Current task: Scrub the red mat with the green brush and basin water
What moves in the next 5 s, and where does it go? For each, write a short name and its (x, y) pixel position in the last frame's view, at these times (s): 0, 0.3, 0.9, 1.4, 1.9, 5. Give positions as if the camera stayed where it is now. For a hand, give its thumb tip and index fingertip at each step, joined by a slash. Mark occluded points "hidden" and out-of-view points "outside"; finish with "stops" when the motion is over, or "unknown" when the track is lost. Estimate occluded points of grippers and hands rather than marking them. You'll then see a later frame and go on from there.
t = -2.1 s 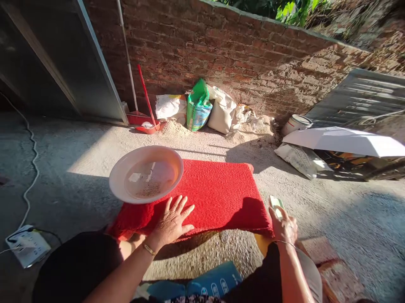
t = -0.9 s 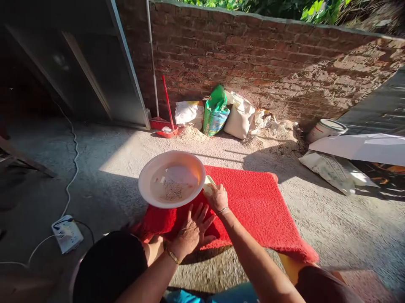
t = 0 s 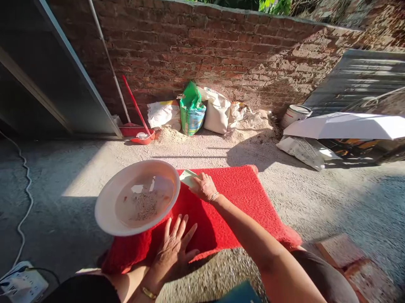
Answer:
pale green scrub brush: (189, 178) (227, 169) (274, 200) (268, 214) (221, 218) hidden
left hand: (195, 247)/(196, 224) (196, 247)/(196, 225) (195, 242)/(195, 222) (193, 241)/(196, 222) (216, 299)/(219, 282) unknown
right hand: (191, 188)/(192, 179) (227, 176)/(227, 170) (271, 206)/(272, 203) (266, 222)/(267, 214) (221, 233)/(221, 223) unknown

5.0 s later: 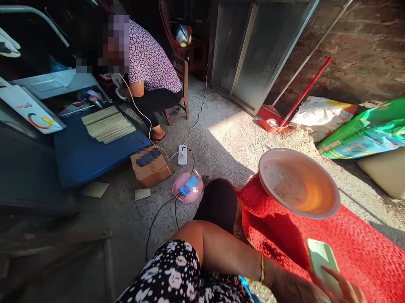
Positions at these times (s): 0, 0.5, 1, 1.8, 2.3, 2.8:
pale green scrub brush: hidden hidden (285, 239) outside outside outside

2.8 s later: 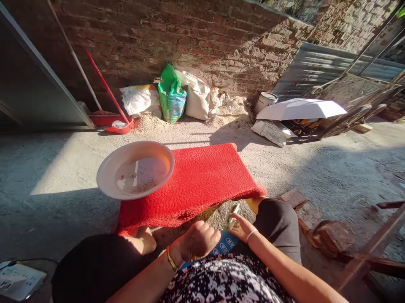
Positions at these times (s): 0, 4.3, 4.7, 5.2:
pale green scrub brush: (234, 215) (224, 160) (189, 162) (226, 151)
right hand: (229, 210)/(231, 217) (223, 167)/(226, 163) (192, 168)/(194, 163) (223, 157)/(225, 154)

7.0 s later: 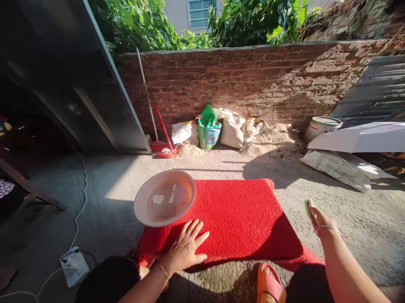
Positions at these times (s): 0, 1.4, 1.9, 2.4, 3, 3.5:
pale green scrub brush: (310, 210) (234, 198) (278, 200) (220, 195) (270, 195) (242, 199)
right hand: (309, 200)/(306, 202) (233, 209)/(235, 201) (275, 205)/(280, 203) (219, 204)/(222, 198) (267, 202)/(271, 199) (243, 209)/(245, 203)

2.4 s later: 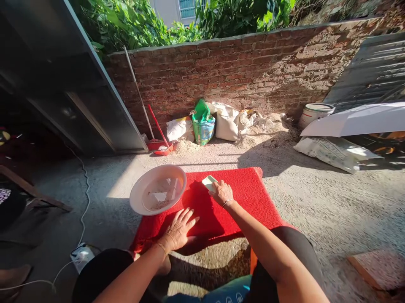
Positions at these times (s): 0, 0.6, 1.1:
pale green scrub brush: (211, 183) (257, 180) (232, 186)
right hand: (210, 191)/(213, 186) (254, 187)/(258, 184) (232, 195)/(234, 190)

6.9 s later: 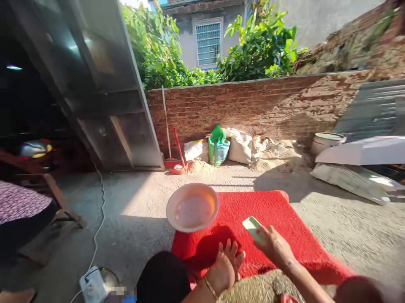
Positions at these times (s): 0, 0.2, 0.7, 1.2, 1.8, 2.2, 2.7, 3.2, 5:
pale green scrub brush: (254, 228) (233, 228) (318, 237) (272, 218) (242, 208) (317, 215) (227, 198) (325, 220) (266, 225)
left hand: (241, 278)/(246, 255) (234, 272)/(242, 256) (235, 283)/(241, 258) (239, 277)/(243, 258) (234, 267)/(245, 249) (234, 264)/(247, 249) (239, 270)/(245, 252) (236, 263)/(247, 249) outside
right hand: (248, 239)/(249, 233) (239, 240)/(238, 232) (313, 242)/(315, 241) (275, 229)/(275, 224) (245, 216)/(245, 211) (308, 216)/(313, 217) (228, 203)/(229, 198) (321, 223)/(327, 225) (269, 237)/(269, 230)

